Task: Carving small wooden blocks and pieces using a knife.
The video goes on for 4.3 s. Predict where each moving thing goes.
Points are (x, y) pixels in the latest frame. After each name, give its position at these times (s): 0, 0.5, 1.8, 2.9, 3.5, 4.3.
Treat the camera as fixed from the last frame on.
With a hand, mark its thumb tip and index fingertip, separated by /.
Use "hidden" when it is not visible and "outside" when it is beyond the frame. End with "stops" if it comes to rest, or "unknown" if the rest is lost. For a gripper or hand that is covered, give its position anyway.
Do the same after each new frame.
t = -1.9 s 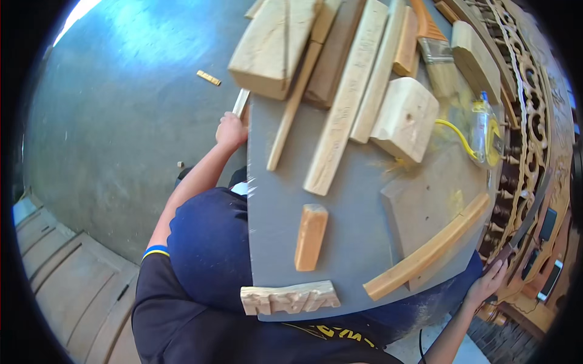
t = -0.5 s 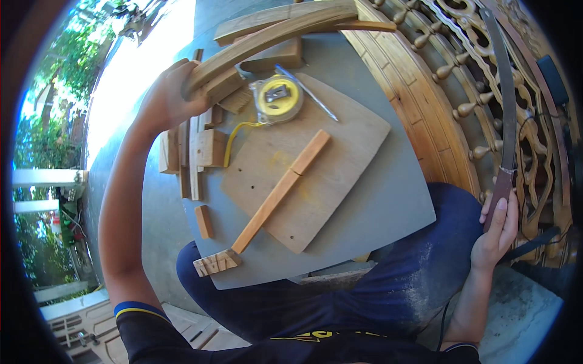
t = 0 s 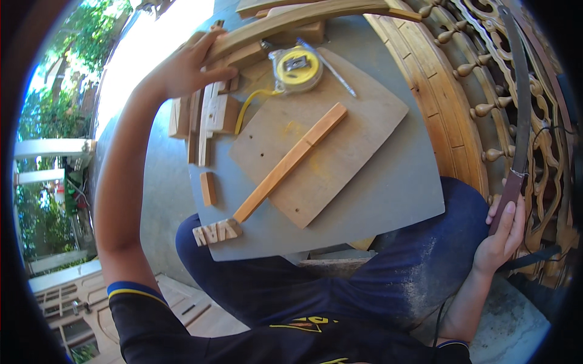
long saw-like knife with dark red handle: (523, 123) (379, 82) (318, 141) (311, 147) (302, 151) (315, 141)
notched orange-brown wooden stick: (290, 160) (289, 141) (288, 151) (278, 175) stops
long curved wooden slat: (296, 15) (274, 29) stops
left hand: (227, 68)/(218, 30) (299, 159)/(287, 136) (301, 156)/(288, 152) (355, 249)/(356, 242) (332, 239)/(333, 234) (355, 223)/(357, 215)
right hand: (513, 202)/(505, 177) (423, 174)/(427, 155) (354, 197)/(370, 201) (352, 190)/(366, 192) (340, 194)/(353, 194) (351, 189)/(364, 191)

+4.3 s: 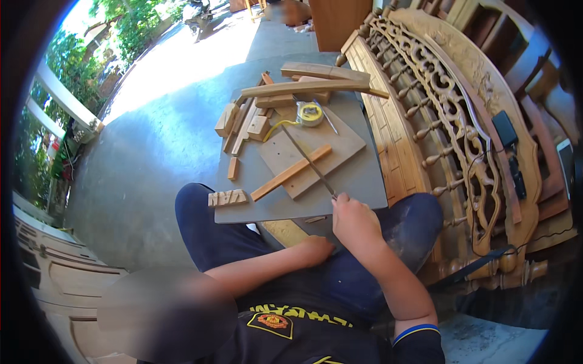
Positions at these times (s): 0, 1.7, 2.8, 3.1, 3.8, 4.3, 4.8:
long saw-like knife with dark red handle: (312, 165) (315, 162) (321, 175) (308, 155) (320, 170) (326, 176) (326, 174)
notched orange-brown wooden stick: (291, 171) (305, 163) (305, 165) (305, 166) (302, 166) (305, 169) (307, 166)
left hand: (328, 256)/(330, 251) (308, 166)/(302, 161) (308, 168)/(303, 162) (307, 169)/(302, 163) (309, 168)/(303, 162) stops
right hand: (332, 203)/(341, 209) (330, 198)/(340, 204) (337, 219)/(345, 223) (328, 195)/(337, 200) (338, 212)/(347, 217) (342, 218)/(351, 224) (340, 214)/(350, 220)

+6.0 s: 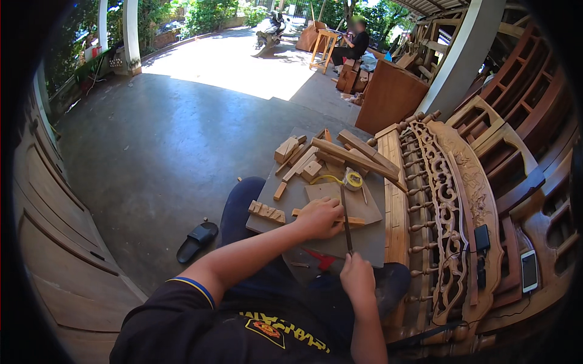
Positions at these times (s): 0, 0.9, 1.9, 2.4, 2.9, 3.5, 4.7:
long saw-like knife with dark red handle: (347, 223) (350, 238) (350, 242) (351, 245) (350, 237) (349, 240) (344, 215)
right hand: (347, 255)/(351, 263) (351, 271)/(354, 279) (350, 276)/(353, 283) (351, 279)/(353, 286) (352, 271)/(354, 278) (351, 274)/(353, 280) (347, 247)/(349, 253)

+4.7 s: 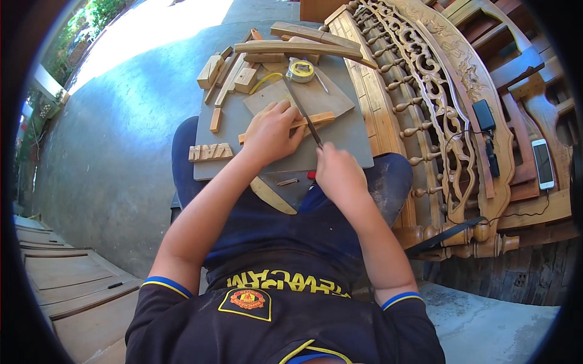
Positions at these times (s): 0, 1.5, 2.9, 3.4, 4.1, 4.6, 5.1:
long saw-like knife with dark red handle: (305, 116) (316, 133) (323, 140) (324, 141) (325, 134) (329, 143) (333, 153)
notched orange-brown wooden stick: (297, 124) (300, 126) (300, 123) (298, 122) (289, 114) (295, 108) (291, 118)
left hand: (300, 128)/(295, 121) (303, 129)/(296, 122) (303, 124)/(298, 118) (303, 124)/(298, 116) (296, 116)/(289, 110) (294, 113)/(289, 107) (291, 126)/(296, 115)
right hand: (321, 152)/(327, 159) (331, 171)/(337, 176) (338, 177)/(343, 180) (340, 180)/(346, 182) (347, 171)/(353, 177) (351, 194)/(358, 197) (359, 205)/(360, 207)

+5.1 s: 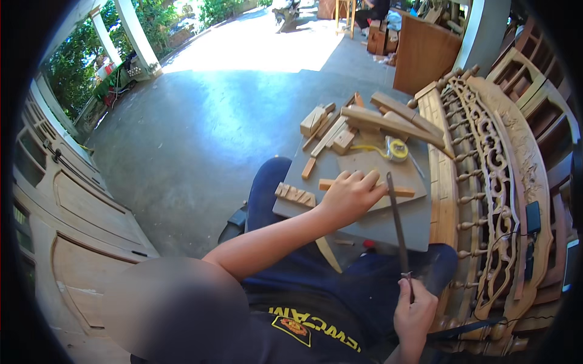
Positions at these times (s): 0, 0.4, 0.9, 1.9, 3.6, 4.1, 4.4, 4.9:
long saw-like knife with dark red handle: (399, 229) (404, 215) (436, 283) (398, 205) (382, 206) (384, 206) (379, 191) (376, 179)
left hand: (371, 196)/(379, 187) (366, 194)/(371, 181) (363, 186)/(365, 192) (362, 209)/(356, 206) (370, 187)/(366, 181) stops
right hand: (405, 280)/(405, 282) (409, 269)/(409, 268) (430, 273)/(416, 270) (392, 265)/(382, 266) (387, 244)/(389, 250) (389, 244)/(390, 250) (385, 228)/(386, 234) (383, 213)/(385, 222)

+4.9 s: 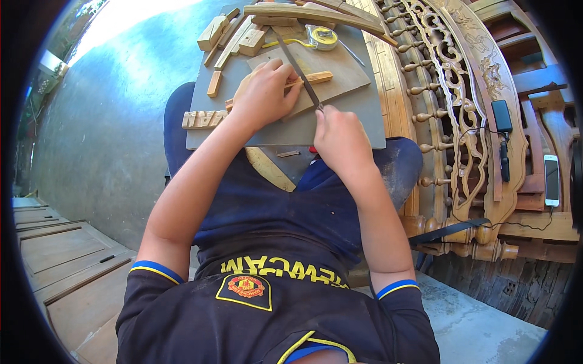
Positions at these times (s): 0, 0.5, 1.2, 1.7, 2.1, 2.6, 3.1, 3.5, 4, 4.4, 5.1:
long saw-like knife with dark red handle: (301, 75) (299, 70) (315, 93) (313, 94) (302, 76) (302, 70) (307, 76) (311, 89) (309, 85) (320, 101) (306, 72)
right hand: (319, 113)/(324, 123) (317, 108)/(323, 117) (331, 138)/(336, 146) (328, 137)/(333, 146) (317, 110)/(321, 118) (318, 108)/(323, 117) (322, 114)/(327, 122) (325, 126)/(330, 136) (326, 123)/(329, 131) (337, 146)/(340, 153) (320, 108)/(325, 116)

